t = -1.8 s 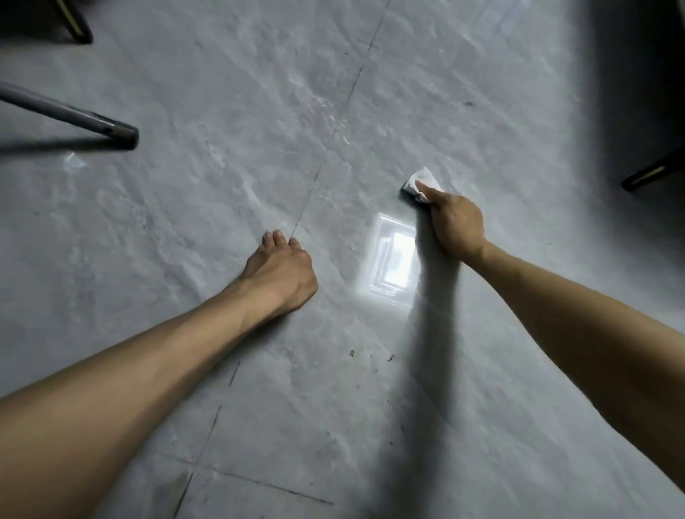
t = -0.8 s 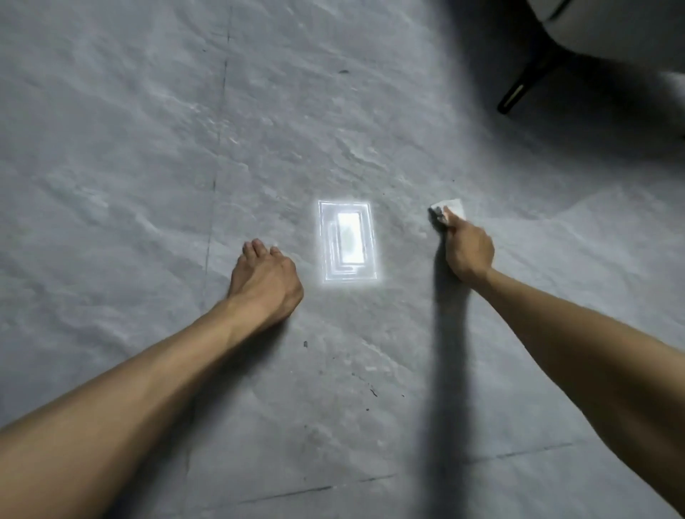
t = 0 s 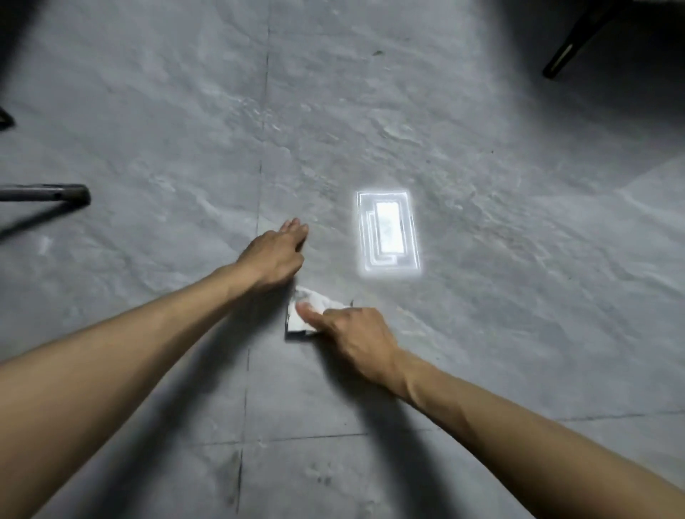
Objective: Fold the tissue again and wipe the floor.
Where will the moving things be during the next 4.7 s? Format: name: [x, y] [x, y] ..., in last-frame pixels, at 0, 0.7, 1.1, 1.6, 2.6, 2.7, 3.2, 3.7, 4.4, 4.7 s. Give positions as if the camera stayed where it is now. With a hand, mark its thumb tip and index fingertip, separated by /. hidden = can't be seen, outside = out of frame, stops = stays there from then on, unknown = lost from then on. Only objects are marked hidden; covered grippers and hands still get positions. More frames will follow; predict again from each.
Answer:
white folded tissue: [308, 311] [357, 260] [377, 249] [314, 360] [547, 375] [499, 395] [596, 427] [399, 340] [192, 410] [200, 301]
left hand: [294, 252]/[306, 221] [252, 316]/[248, 282] [253, 318]/[244, 282] [256, 319]/[248, 283] [324, 347]/[315, 307] [327, 346]/[315, 308] [328, 364]/[317, 322] [234, 374]/[230, 336] [137, 410]/[133, 369] [134, 415]/[126, 364]
right hand: [333, 325]/[299, 305] [375, 294]/[348, 262] [406, 262]/[386, 242] [337, 398]/[306, 363] [549, 403]/[538, 367] [479, 424]/[473, 385] [596, 454]/[596, 414] [400, 368]/[395, 328] [232, 413]/[182, 403] [226, 330]/[191, 304]

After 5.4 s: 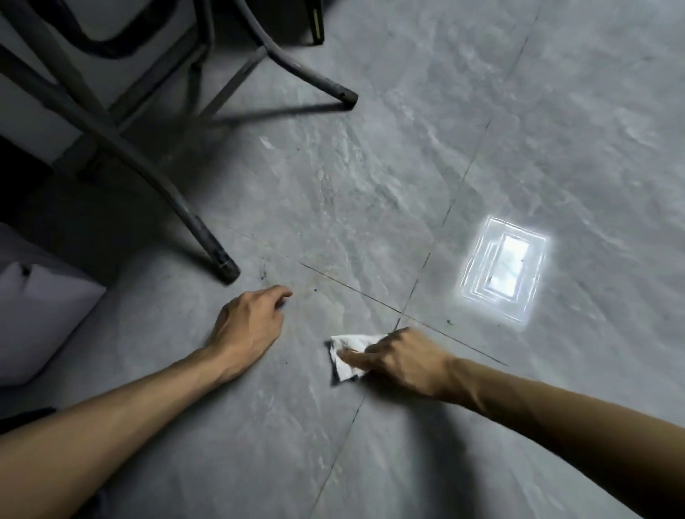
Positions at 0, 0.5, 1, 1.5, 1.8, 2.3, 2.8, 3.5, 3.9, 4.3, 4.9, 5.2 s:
white folded tissue: [351, 354] [241, 302] [273, 368] [348, 348] [361, 326] [351, 208] [403, 207] [406, 341] [449, 381] [489, 253] [461, 266] [477, 351]
left hand: [274, 304]/[289, 286] [219, 330]/[214, 301] [217, 309]/[227, 282] [272, 308]/[284, 277] [284, 305]/[296, 276] [292, 295]/[298, 264] [291, 297]/[297, 265] [300, 317]/[310, 280] [356, 316]/[372, 282] [389, 313]/[394, 276] [373, 314]/[394, 276] [380, 353]/[402, 305]
right hand: [380, 360]/[340, 349] [268, 316]/[246, 303] [304, 368]/[272, 364] [381, 328]/[344, 322] [386, 335]/[353, 324] [365, 232]/[342, 217] [425, 222]/[399, 207] [436, 321]/[401, 325] [480, 383]/[440, 377] [506, 288]/[476, 265] [466, 307]/[442, 276] [510, 364]/[472, 344]

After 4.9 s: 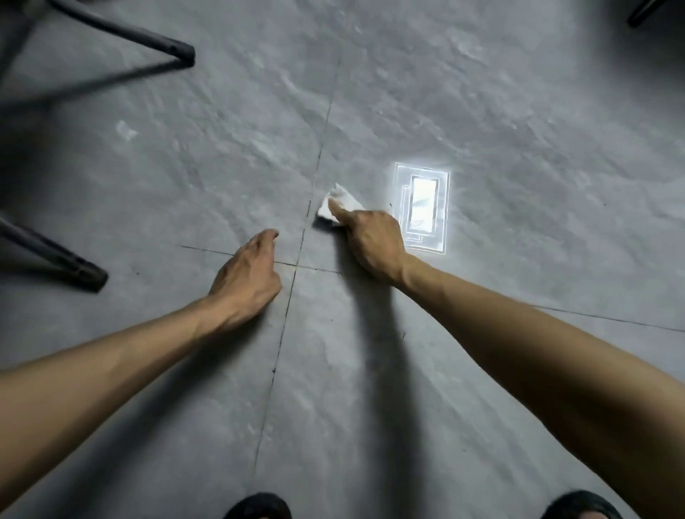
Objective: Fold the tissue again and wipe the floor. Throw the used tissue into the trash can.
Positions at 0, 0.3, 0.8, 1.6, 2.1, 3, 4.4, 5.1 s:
white folded tissue: [338, 204] [370, 278] [416, 137] [339, 183] [382, 245] [449, 313] [219, 332] [292, 302]
left hand: [263, 273]/[276, 230] [280, 307]/[290, 257] [296, 238]/[297, 208] [269, 246]/[278, 212] [290, 287]/[304, 253] [316, 286]/[313, 263] [183, 307]/[194, 277] [242, 302]/[258, 301]
right hand: [353, 241]/[324, 219] [399, 280]/[365, 273] [423, 154]/[408, 139] [348, 216]/[329, 201] [403, 267]/[384, 247] [429, 337]/[433, 303] [215, 356]/[219, 322] [296, 294]/[276, 294]

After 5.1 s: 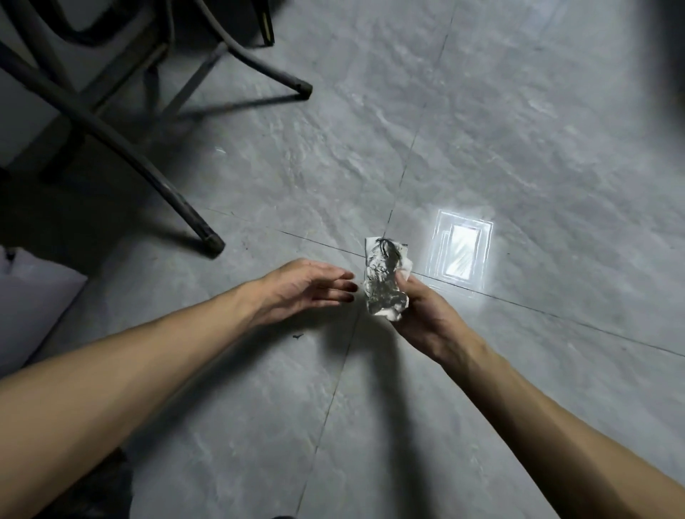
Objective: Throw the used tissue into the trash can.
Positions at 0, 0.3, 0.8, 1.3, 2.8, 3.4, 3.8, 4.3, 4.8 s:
white folded tissue: [386, 278] [376, 286] [371, 287] [359, 304] [292, 315] [284, 332] [296, 373] [339, 277] [356, 342]
left hand: [344, 274]/[352, 278] [352, 280]/[356, 278] [345, 284]/[345, 279] [346, 300]/[346, 300] [219, 318]/[211, 298] [230, 320]/[222, 302] [232, 316]/[225, 294] [232, 312]/[223, 291] [245, 322]/[240, 301]
right hand: [390, 273]/[375, 270] [379, 285]/[366, 277] [379, 296]/[368, 280] [376, 303]/[357, 301] [297, 337]/[283, 324] [289, 331]/[281, 316] [292, 373]/[291, 364] [343, 286]/[349, 286] [365, 346]/[374, 343]

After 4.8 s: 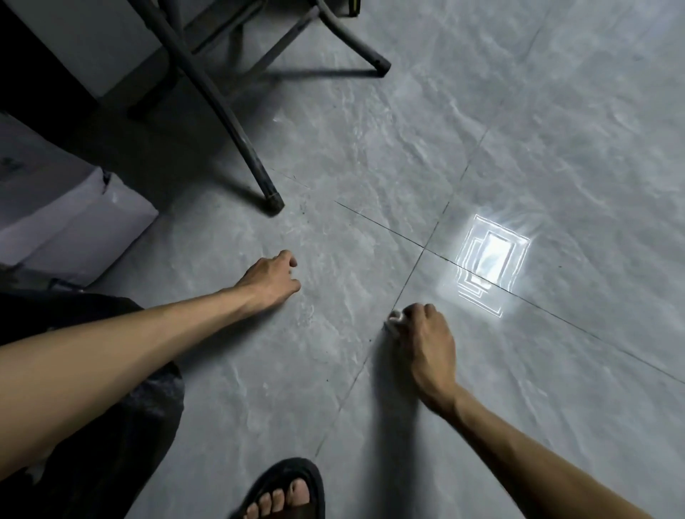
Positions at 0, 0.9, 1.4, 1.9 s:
white folded tissue: [395, 320] [481, 259] hidden hidden
left hand: [296, 280]/[293, 260] [498, 248]/[476, 241] unknown
right hand: [403, 325]/[412, 324] [471, 238]/[476, 249] unknown

